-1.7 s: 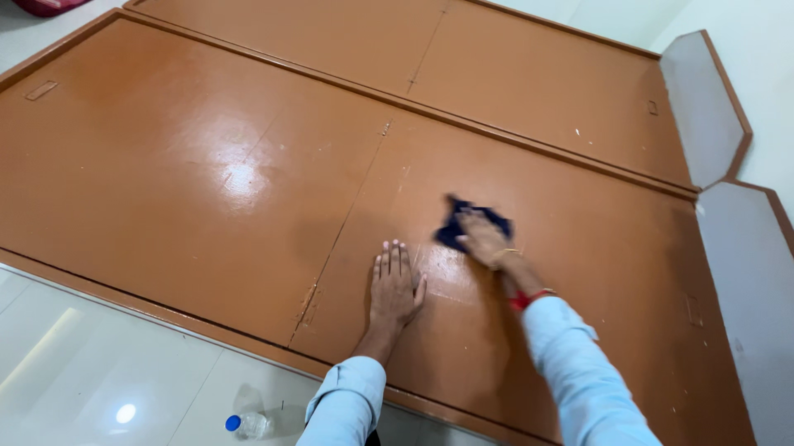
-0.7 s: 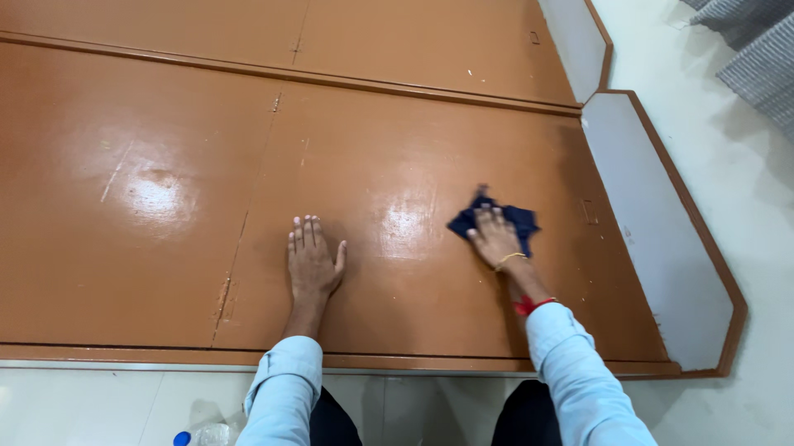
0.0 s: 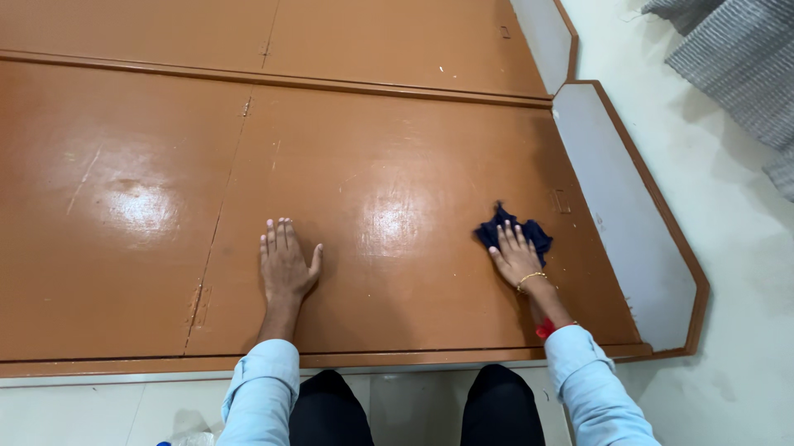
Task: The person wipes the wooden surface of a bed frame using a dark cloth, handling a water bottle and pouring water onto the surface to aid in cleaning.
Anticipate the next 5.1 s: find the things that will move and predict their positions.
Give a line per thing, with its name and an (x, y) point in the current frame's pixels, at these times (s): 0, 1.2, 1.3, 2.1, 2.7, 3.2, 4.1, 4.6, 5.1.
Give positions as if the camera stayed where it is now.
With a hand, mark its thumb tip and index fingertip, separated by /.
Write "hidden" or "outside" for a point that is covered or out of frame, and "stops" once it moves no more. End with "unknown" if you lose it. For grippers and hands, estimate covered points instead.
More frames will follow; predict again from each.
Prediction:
dark navy cloth: (512, 238) (419, 291) (463, 294) (404, 316) (300, 312) (269, 314) (274, 305) (273, 278) (262, 262)
clear plastic water bottle with blue cap: (190, 441) (190, 441) (190, 441) (190, 441) (190, 441) (190, 441) (190, 441) outside (173, 441)
left hand: (318, 247)/(284, 220) (323, 250)/(290, 223) (323, 250)/(290, 222) (281, 279)/(268, 266) (196, 311)/(178, 292) (186, 321)/(175, 287) (165, 346)/(160, 321) outside (175, 425)/outside
right hand: (492, 250)/(498, 227) (403, 323)/(403, 292) (450, 314)/(455, 282) (410, 342)/(391, 331) (300, 347)/(271, 338) (277, 349)/(239, 349) (262, 332)/(237, 311) (252, 296)/(240, 263) (242, 271)/(226, 248)

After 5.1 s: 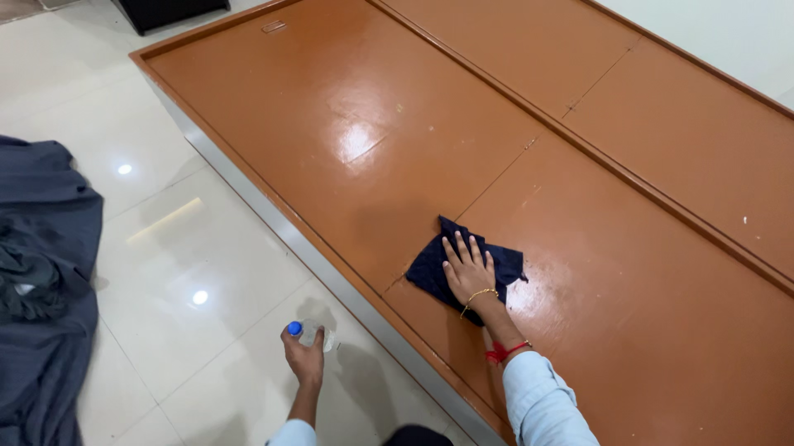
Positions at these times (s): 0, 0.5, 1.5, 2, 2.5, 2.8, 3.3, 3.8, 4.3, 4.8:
dark navy cloth: (463, 269) (466, 225) (417, 160) (347, 126) (344, 113) (339, 100) (310, 62) (328, 28) (336, 20) (338, 3)
clear plastic water bottle with blue cap: (310, 336) (267, 235) (239, 38) outside outside outside outside outside outside outside
left hand: (321, 328)/(292, 325) (287, 222)/(245, 212) (254, 22)/(229, 6) outside outside outside outside outside outside outside
right hand: (444, 265)/(446, 238) (435, 223)/(446, 199) (387, 159)/(405, 138) (317, 123)/(346, 110) (322, 107)/(346, 99) (323, 94)/(345, 88) (301, 50)/(324, 51) (319, 19)/(342, 19) (328, 11)/(353, 17) outside/(352, 2)

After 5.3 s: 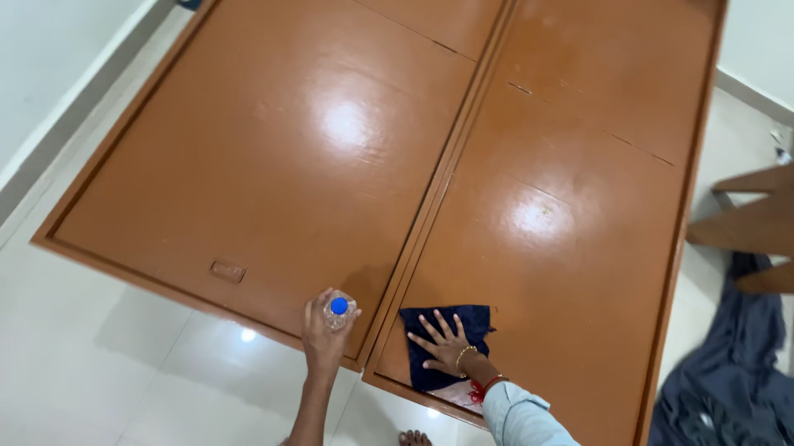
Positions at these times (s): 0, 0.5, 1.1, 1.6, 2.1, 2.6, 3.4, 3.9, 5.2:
dark navy cloth: (444, 343) (443, 345) (441, 347) (439, 353) (479, 358) (478, 352) (476, 353) (477, 352) (450, 354)
clear plastic water bottle with blue cap: (337, 312) (339, 305) (349, 317) (347, 327) (383, 377) (397, 346) (445, 260) (415, 219) (237, 247)
left hand: (358, 312)/(331, 291) (359, 312)/(329, 284) (358, 325)/(335, 297) (356, 331)/(332, 305) (354, 348)/(375, 351) (372, 329)/(387, 314) (425, 255)/(429, 234) (411, 238)/(397, 208) (386, 335)/(381, 310)
right hand: (424, 369)/(412, 337) (421, 372)/(410, 340) (422, 373)/(412, 341) (414, 362)/(412, 336) (453, 352)/(466, 326) (457, 344)/(469, 321) (456, 345)/(469, 321) (456, 347)/(469, 323) (424, 352)/(430, 326)

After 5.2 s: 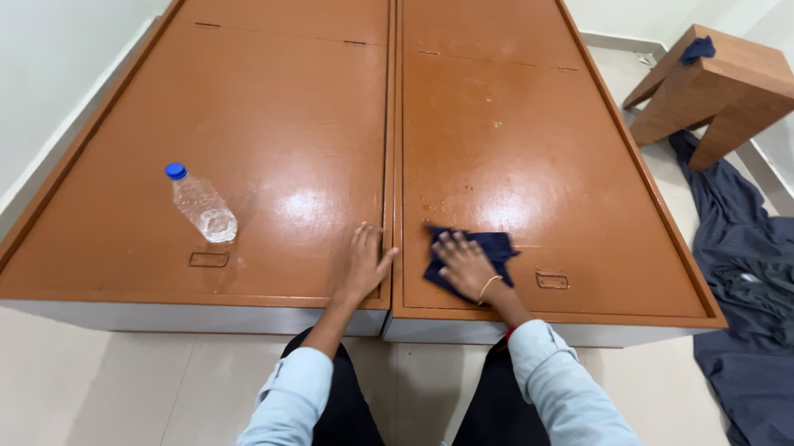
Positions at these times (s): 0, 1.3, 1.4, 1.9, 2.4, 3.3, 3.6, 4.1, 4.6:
dark navy cloth: (469, 260) (438, 262) (447, 271) (446, 253) (497, 274) (502, 253) (491, 228) (490, 199) (490, 229)
left hand: (394, 248)/(378, 227) (389, 247)/(386, 227) (389, 248)/(386, 228) (388, 246)/(386, 226) (391, 246)/(387, 227) (388, 248)/(387, 230) (395, 231)/(388, 212) (387, 207)/(385, 189) (388, 211)/(388, 191)
right hand: (442, 271)/(438, 243) (417, 293)/(405, 266) (438, 300)/(424, 273) (422, 269)/(414, 243) (489, 296)/(477, 275) (477, 268)/(471, 241) (464, 244)/(463, 219) (468, 210)/(467, 188) (467, 248)/(463, 223)

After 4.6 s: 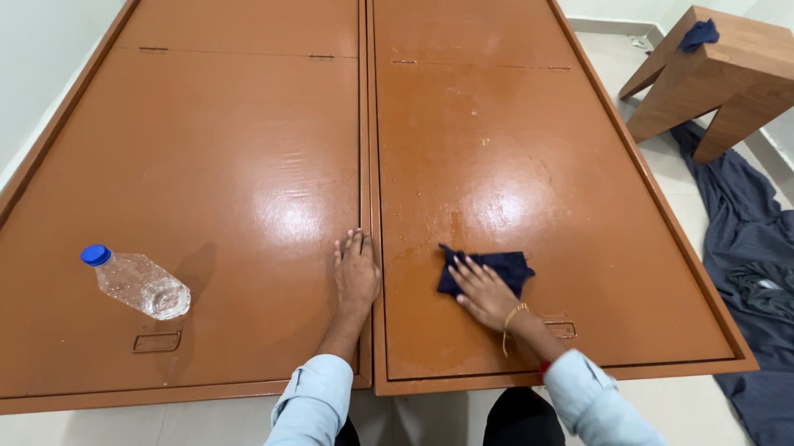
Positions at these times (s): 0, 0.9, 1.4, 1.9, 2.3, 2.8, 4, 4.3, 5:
dark navy cloth: (483, 273) (478, 215) (426, 234) (489, 198) (418, 212) (418, 201) (437, 277) (462, 294) (498, 314)
left hand: (366, 258)/(365, 234) (365, 255)/(363, 232) (367, 255)/(366, 233) (367, 255)/(365, 233) (369, 253)/(365, 231) (372, 259)/(366, 234) (370, 249)/(367, 231) (368, 250)/(365, 232) (370, 311)/(364, 277)
right hand: (457, 296)/(452, 266) (454, 223)/(456, 197) (401, 263)/(390, 237) (463, 204)/(465, 183) (391, 237)/(382, 212) (392, 212)/(391, 189) (409, 305)/(405, 272) (450, 317)/(441, 284) (477, 331)/(479, 296)

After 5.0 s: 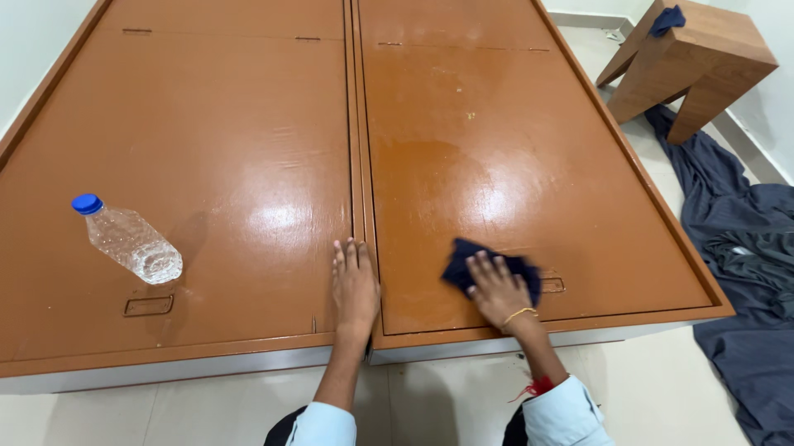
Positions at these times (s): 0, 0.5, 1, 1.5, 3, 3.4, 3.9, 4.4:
dark navy cloth: (491, 273) (459, 282) (452, 293) (448, 301) (452, 318) (473, 314) (508, 307) (448, 317)
right hand: (471, 290)/(472, 257) (450, 309)/(440, 277) (435, 311)/(428, 291) (427, 313)/(423, 296) (446, 330)/(440, 326) (456, 323)/(452, 317) (502, 314)/(496, 307) (437, 325)/(432, 321)

